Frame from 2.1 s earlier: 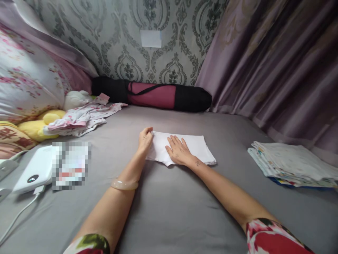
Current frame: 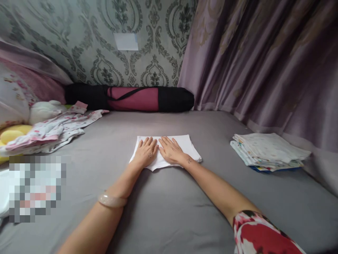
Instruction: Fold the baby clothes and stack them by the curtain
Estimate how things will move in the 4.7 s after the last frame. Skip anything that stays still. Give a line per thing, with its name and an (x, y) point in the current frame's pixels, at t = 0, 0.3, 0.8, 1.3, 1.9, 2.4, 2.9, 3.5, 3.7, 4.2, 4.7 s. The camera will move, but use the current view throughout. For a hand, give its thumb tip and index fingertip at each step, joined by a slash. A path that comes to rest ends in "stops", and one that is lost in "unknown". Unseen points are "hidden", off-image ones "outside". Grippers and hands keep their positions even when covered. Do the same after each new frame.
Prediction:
folded white baby garment: (166, 151) (166, 151) (166, 151) (166, 151) (166, 151) (166, 151) (166, 152) (164, 153) (163, 153) (183, 149) (257, 141)
left hand: (158, 146)/(158, 141) (159, 146)/(157, 140) (157, 146)/(154, 141) (152, 144)/(146, 139) (152, 144)/(146, 139) (152, 144)/(146, 139) (140, 145)/(132, 143) (145, 148)/(139, 152) (145, 147)/(139, 150) (171, 134)/(164, 133) (240, 125)/(232, 127)
right hand: (160, 148)/(159, 139) (170, 145)/(169, 137) (174, 145)/(173, 138) (182, 146)/(181, 138) (167, 161)/(167, 146) (159, 173)/(153, 160) (196, 145)/(192, 144) (190, 147)/(191, 149) (190, 149)/(189, 148) (203, 144)/(201, 142) (280, 134)/(277, 133)

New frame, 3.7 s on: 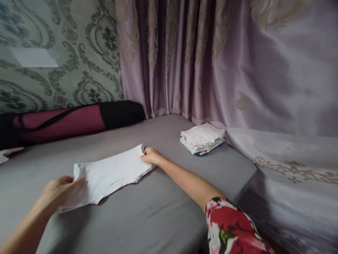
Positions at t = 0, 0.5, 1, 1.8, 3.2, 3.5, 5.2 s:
folded white baby garment: (108, 176) (125, 163) (182, 135) (209, 127) (200, 136) (200, 136) hidden
left hand: (85, 177)/(77, 184) (108, 152)/(102, 154) (168, 126)/(165, 128) (201, 124)/(196, 127) (180, 149)/(178, 146) (180, 150)/(179, 146) (72, 176)/(80, 171)
right hand: (142, 158)/(143, 158) (151, 149)/(151, 148) (200, 124)/(198, 124) (219, 117)/(217, 117) (213, 126)/(212, 129) (208, 126)/(208, 127) (152, 147)/(150, 141)

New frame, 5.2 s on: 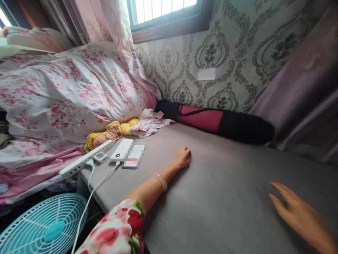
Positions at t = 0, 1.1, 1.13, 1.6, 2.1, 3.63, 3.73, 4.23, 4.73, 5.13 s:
pink heart-print baby shirt: (149, 124) (149, 124) (149, 124) (153, 122) (154, 121) (205, 133) (212, 135) (228, 157) (239, 184) (240, 189)
left hand: (188, 155)/(191, 155) (149, 129)/(150, 126) (148, 129)/(148, 126) (145, 125)/(140, 126) (145, 122)/(143, 121) unknown
right hand: (273, 196)/(269, 182) (196, 170)/(194, 163) (196, 170)/(194, 163) (196, 170)/(194, 163) (196, 170)/(195, 163) (207, 159)/(220, 143) (208, 159)/(218, 144) (261, 164)/(247, 162) (305, 205)/(300, 207) (254, 181)/(247, 166)

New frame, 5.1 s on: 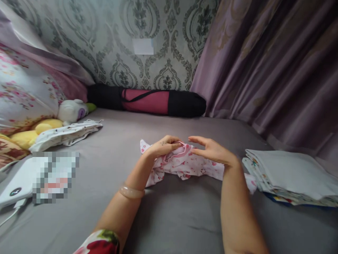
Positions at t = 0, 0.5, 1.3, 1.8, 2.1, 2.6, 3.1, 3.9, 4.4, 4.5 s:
pink heart-print baby shirt: (182, 164) (179, 160) (183, 156) (173, 145) (170, 138) (170, 127) (171, 104) (173, 100) (178, 115) (178, 117)
left hand: (184, 145)/(186, 146) (174, 149)/(173, 144) (157, 143)/(159, 145) (136, 116)/(143, 115) (132, 101)/(135, 101) (133, 82)/(139, 83) (134, 65)/(136, 67) (139, 57)/(139, 59) (143, 72)/(147, 71) (143, 72)/(147, 71)
right hand: (192, 151)/(188, 140) (186, 144)/(188, 146) (196, 138)/(195, 140) (194, 133)/(193, 135) (209, 112)/(202, 115) (218, 93)/(216, 94) (218, 73)/(216, 78) (215, 74)/(215, 77) (221, 76)/(219, 80) (223, 76)/(220, 80)

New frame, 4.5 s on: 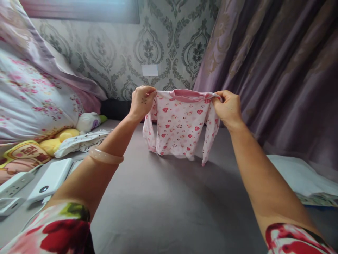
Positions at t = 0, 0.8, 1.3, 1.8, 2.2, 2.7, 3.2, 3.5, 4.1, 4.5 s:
pink heart-print baby shirt: (180, 125) (177, 142) (171, 193) (170, 190) (170, 177) (169, 174) (169, 170) (168, 171) (176, 166) (178, 165)
left hand: (154, 93)/(156, 92) (114, 95)/(123, 76) (153, 137)/(153, 139) (156, 143)/(156, 146) (157, 138)/(156, 140) (159, 138)/(158, 139) (164, 136)/(163, 137) (164, 137)/(163, 137) (183, 144)/(185, 145) (187, 147)/(191, 145)
right hand: (212, 95)/(211, 97) (264, 106)/(250, 105) (201, 141)/(199, 143) (191, 148)/(191, 151) (188, 143)/(188, 145) (184, 142)/(183, 140) (179, 138)/(179, 138) (179, 138)/(179, 137) (211, 170)/(214, 169) (220, 165)/(214, 160)

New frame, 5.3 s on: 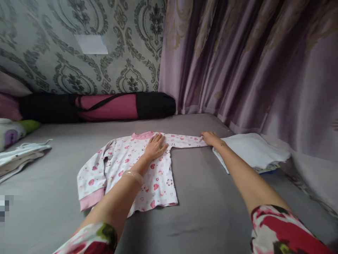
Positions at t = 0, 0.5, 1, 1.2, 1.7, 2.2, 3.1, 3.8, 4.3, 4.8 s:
left hand: (167, 145)/(166, 137) (168, 145)/(165, 136) (170, 147)/(166, 137) (168, 146)/(165, 137) (168, 145)/(165, 137) (167, 153)/(165, 147) (177, 196)/(179, 199) (195, 209)/(192, 204) (135, 197)/(142, 193) (95, 204)/(99, 191)
right hand: (204, 139)/(201, 138) (206, 137)/(206, 138) (188, 134)/(190, 130) (166, 140)/(166, 136) (181, 140)/(183, 135) (193, 138)/(194, 134) (175, 146)/(170, 147) (154, 164)/(151, 154) (152, 182)/(148, 167) (159, 214)/(145, 200)

